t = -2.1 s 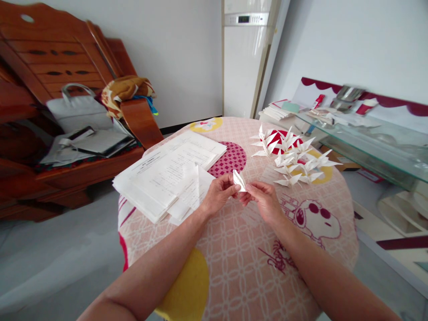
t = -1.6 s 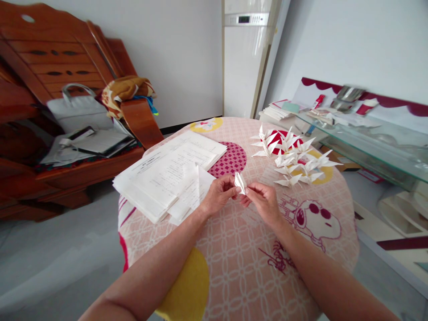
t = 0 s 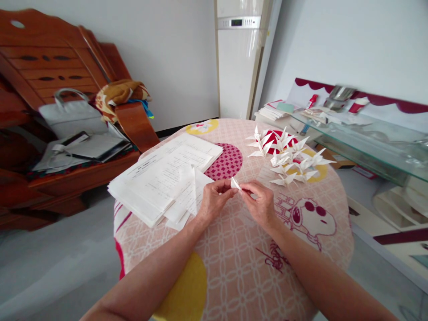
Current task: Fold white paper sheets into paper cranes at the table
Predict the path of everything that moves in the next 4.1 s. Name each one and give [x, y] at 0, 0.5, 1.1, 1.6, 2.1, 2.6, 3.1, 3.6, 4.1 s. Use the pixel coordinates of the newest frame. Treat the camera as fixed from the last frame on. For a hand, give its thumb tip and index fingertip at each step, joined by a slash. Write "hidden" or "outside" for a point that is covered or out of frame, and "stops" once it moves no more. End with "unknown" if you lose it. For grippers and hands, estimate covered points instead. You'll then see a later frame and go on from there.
white origami paper crane: [235, 184] [234, 184] [233, 183] [233, 184] [238, 181] [240, 188] [242, 188] [242, 191] [243, 187]
left hand: [239, 189]/[237, 189] [240, 190]/[237, 193] [240, 190]/[233, 195] [238, 189]/[233, 194] [243, 189]/[238, 194] [246, 196]/[237, 202] [246, 193]/[237, 201] [244, 191]/[239, 203] [244, 190]/[240, 198]
right hand: [242, 190]/[237, 189] [242, 190]/[237, 189] [241, 191]/[240, 186] [239, 192]/[238, 198] [241, 189]/[243, 196] [239, 190]/[244, 198] [242, 188]/[245, 197] [243, 189]/[245, 199] [245, 184]/[246, 195]

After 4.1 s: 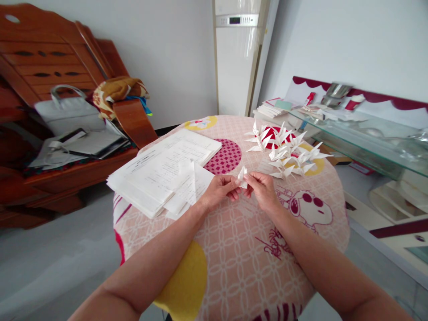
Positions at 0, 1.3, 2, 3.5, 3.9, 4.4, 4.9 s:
left hand: [243, 181]/[239, 189] [239, 180]/[237, 186] [240, 183]/[239, 178] [241, 179]/[236, 180] [239, 180]/[237, 179] [236, 181]/[235, 187] [235, 181]/[233, 188]
right hand: [244, 175]/[245, 186] [241, 183]/[240, 185] [241, 185]/[240, 185] [241, 182]/[242, 185] [241, 182]/[242, 185] [239, 181]/[240, 184] [241, 178]/[240, 185]

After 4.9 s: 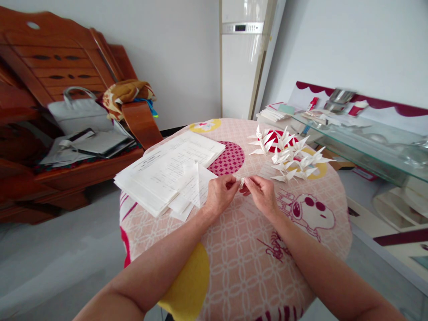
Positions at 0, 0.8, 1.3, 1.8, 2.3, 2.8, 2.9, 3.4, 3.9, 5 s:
left hand: [238, 182]/[236, 189] [238, 180]/[235, 187] [242, 181]/[241, 185] [241, 175]/[242, 177] [244, 177]/[242, 182] [242, 177]/[241, 180] [242, 178]/[241, 182] [243, 182]/[241, 186] [240, 176]/[241, 178] [241, 176]/[242, 179]
right hand: [245, 180]/[243, 186] [245, 182]/[244, 183] [247, 178]/[244, 181] [248, 177]/[244, 178] [251, 176]/[251, 179] [251, 177]/[251, 182] [251, 178]/[251, 184] [250, 182]/[249, 188] [251, 178]/[248, 181] [252, 177]/[250, 181]

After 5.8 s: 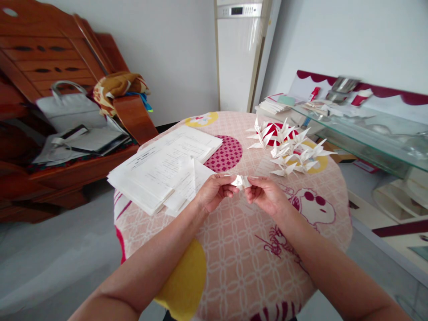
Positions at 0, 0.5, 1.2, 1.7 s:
left hand: [237, 178]/[237, 182] [235, 173]/[237, 176] [238, 173]/[239, 178] [235, 173]/[235, 168]
right hand: [248, 179]/[248, 186] [250, 174]/[248, 179] [250, 173]/[248, 181] [250, 171]/[251, 177]

